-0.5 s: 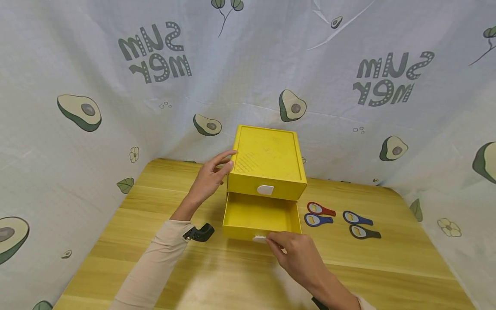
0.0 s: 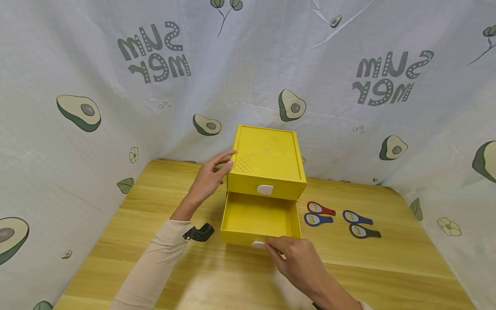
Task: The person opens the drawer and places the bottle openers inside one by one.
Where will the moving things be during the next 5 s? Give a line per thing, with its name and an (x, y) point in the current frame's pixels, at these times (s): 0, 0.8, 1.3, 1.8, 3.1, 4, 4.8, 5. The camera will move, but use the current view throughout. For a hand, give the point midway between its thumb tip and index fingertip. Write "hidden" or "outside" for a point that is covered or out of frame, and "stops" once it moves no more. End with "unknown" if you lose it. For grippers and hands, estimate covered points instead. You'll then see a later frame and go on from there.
right hand: (274, 250) (273, 252) (276, 253) (287, 249) (332, 224) (325, 225) stops

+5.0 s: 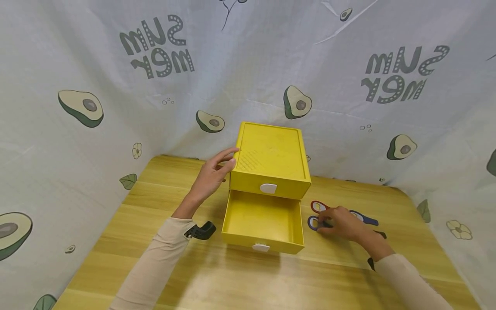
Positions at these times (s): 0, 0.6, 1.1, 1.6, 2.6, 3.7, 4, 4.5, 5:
blue bottle opener: (319, 222) (321, 220) (321, 213) (311, 213) (266, 217) (241, 224) (245, 224) stops
right hand: (329, 230) (333, 227) (332, 221) (323, 221) (277, 226) (252, 228) (259, 224) (289, 220) (317, 215)

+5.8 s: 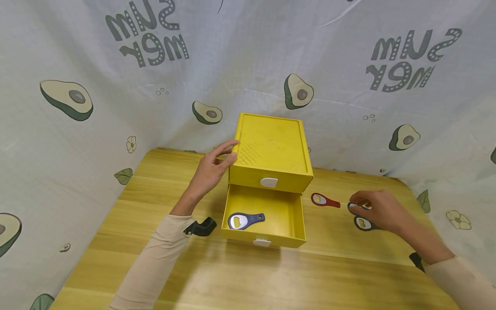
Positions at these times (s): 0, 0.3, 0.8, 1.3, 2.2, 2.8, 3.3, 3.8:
black bottle opener: (367, 224) (367, 224) (366, 224) (366, 224) (359, 227) (351, 219) (334, 210) (307, 209)
right hand: (361, 208) (370, 216) (375, 229) (374, 231) (365, 232) (357, 222) (341, 215) (313, 215)

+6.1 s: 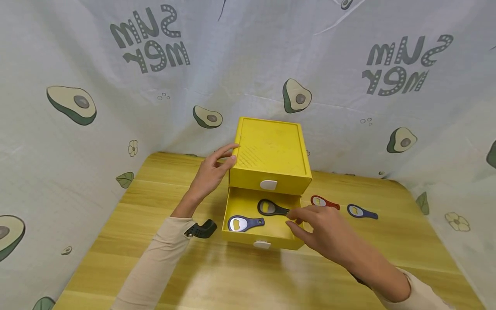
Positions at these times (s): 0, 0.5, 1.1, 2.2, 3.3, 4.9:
yellow middle drawer with white handle: (265, 226) (265, 226) (265, 224) (264, 221) (260, 203) (262, 197)
right hand: (296, 227) (286, 255) (280, 251) (273, 244) (276, 213) (279, 213)

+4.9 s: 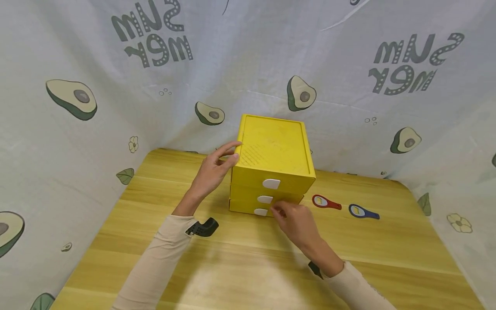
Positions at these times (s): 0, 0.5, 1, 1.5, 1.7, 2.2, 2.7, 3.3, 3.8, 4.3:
yellow bottom drawer with white handle: (258, 209) (258, 209) (259, 209) (258, 209) (258, 210) (260, 215) (261, 220) (261, 225) (261, 230) (261, 231)
right hand: (282, 212) (278, 214) (275, 215) (275, 215) (275, 217) (275, 228) (274, 241) (274, 255) (274, 266) (273, 266)

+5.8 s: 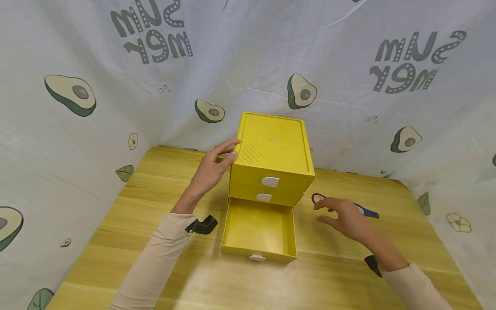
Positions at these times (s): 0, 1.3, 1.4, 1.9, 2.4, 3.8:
red bottle opener: (320, 199) (322, 199) (323, 199) (321, 199) (322, 201) (306, 222)
right hand: (327, 217) (334, 202) (334, 203) (333, 204) (334, 206) (316, 228)

